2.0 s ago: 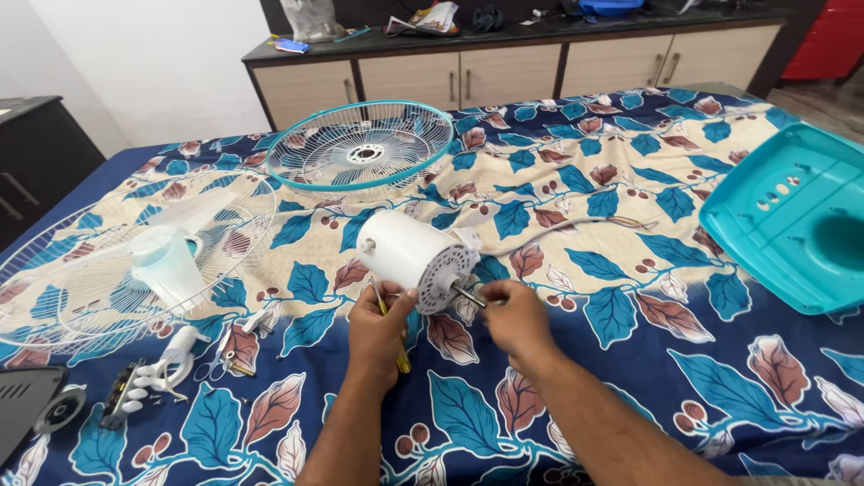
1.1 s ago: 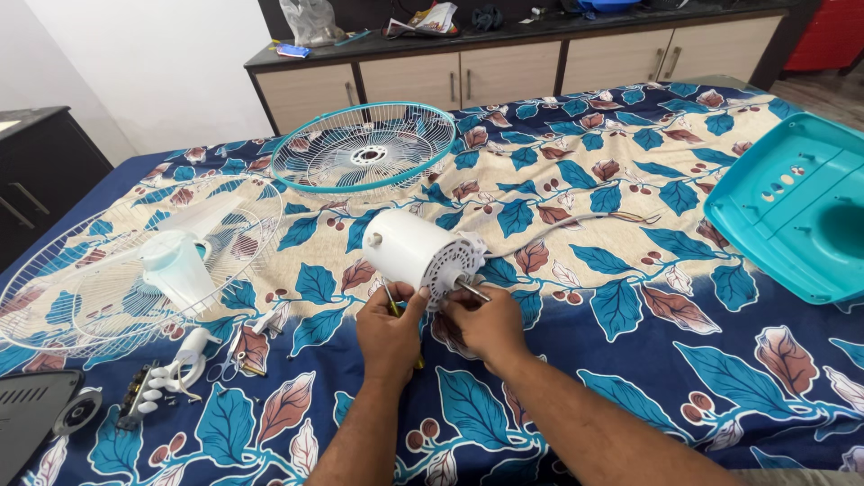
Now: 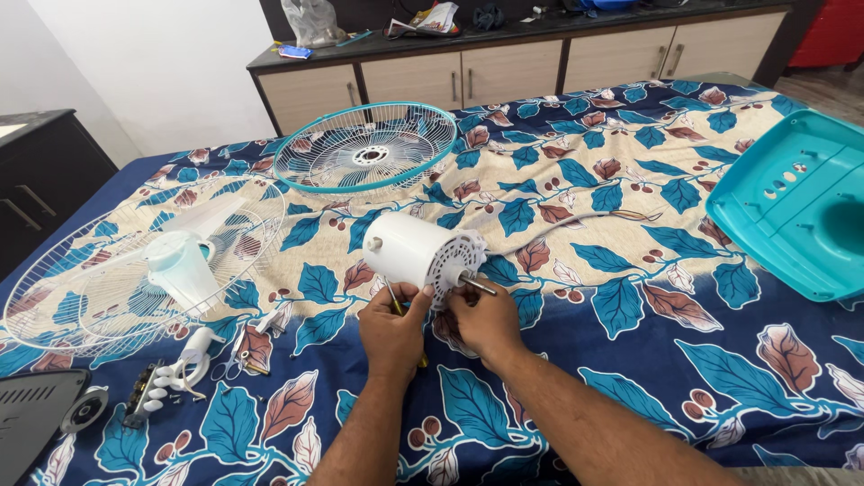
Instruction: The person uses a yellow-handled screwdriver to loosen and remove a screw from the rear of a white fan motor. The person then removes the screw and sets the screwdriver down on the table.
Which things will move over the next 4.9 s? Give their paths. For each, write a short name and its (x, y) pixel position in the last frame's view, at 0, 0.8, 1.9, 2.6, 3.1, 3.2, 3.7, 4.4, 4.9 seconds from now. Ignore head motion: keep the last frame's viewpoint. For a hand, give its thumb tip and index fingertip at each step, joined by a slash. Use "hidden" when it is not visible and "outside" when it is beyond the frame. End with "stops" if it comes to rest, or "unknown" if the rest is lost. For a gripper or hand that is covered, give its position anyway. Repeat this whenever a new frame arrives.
right hand: (449, 294)/(453, 296) (452, 291)/(448, 295) (449, 290)/(448, 289) (454, 284)/(448, 290) (452, 290)/(453, 298) (450, 291)/(453, 296) (451, 294)/(451, 290) (454, 289)/(451, 284) (436, 308)/(437, 315)

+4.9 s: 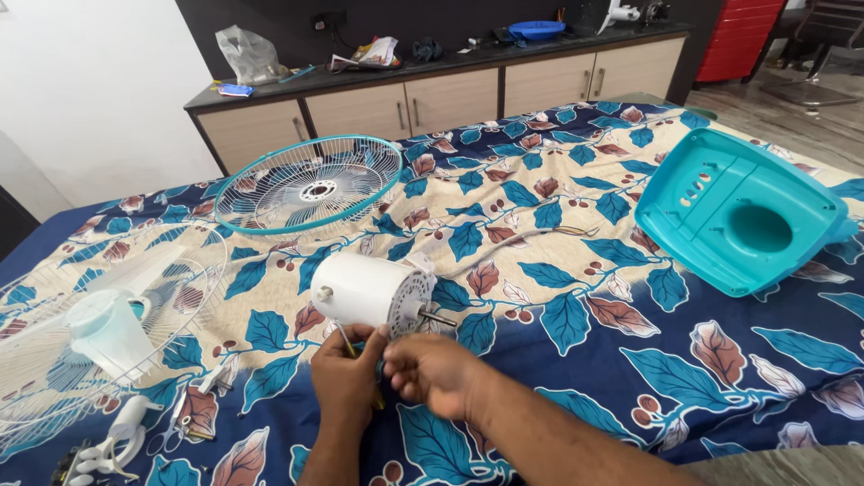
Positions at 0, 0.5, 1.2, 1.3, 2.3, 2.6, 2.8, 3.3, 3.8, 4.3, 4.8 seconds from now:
yellow-handled screwdriver: (360, 369) (228, 416) (304, 383) (326, 384) (470, 304) (471, 306) (476, 300) (479, 289) (476, 294) (468, 301) (404, 377)
left hand: (380, 329)/(376, 333) (187, 362)/(203, 375) (268, 363)/(299, 356) (301, 361)/(319, 347) (298, 433)/(288, 431) (236, 427)/(226, 426) (253, 425)/(239, 425) (435, 324)/(459, 326) (371, 340)/(393, 334) (346, 354)/(318, 337) (346, 347)/(330, 338)
right hand: (393, 351)/(395, 357) (304, 441)/(303, 429) (320, 400)/(328, 373) (336, 405)/(328, 376) (475, 314)/(480, 304) (475, 317)/(481, 307) (474, 307)/(481, 296) (473, 299)/(484, 290) (470, 303)/(479, 286) (468, 310)/(461, 303) (403, 373)/(397, 378)

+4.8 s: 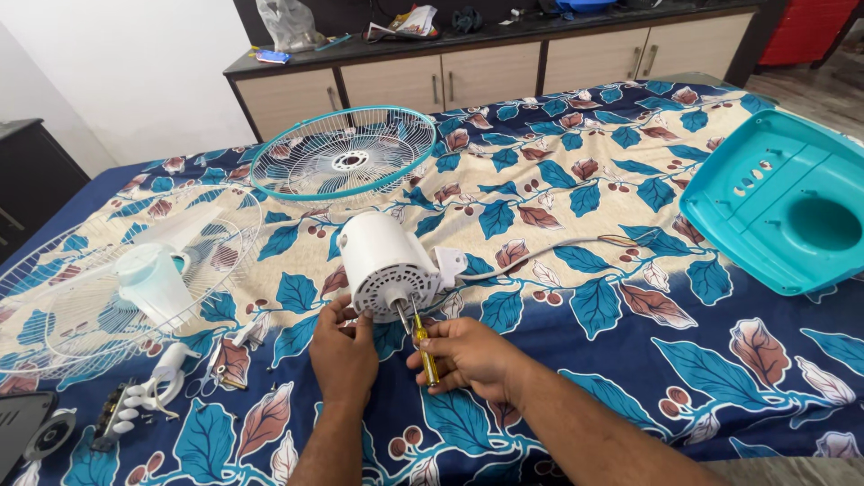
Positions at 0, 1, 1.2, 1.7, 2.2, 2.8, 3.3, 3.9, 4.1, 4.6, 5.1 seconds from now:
left hand: (370, 311)/(355, 302) (368, 313)/(353, 302) (369, 316)/(337, 295) (448, 371)/(396, 290) (454, 370)/(384, 286) (453, 368)/(387, 285) (455, 375)/(388, 285) (454, 374)/(365, 278) (454, 378)/(349, 280) stops
right hand: (424, 342)/(417, 346) (431, 337)/(415, 344) (428, 336)/(417, 342) (422, 328)/(418, 333) (430, 327)/(424, 329) (425, 332)/(422, 327) (442, 327)/(425, 333) (445, 331)/(424, 331) (433, 324)/(422, 328) (434, 326)/(429, 322) (435, 331)/(422, 325)

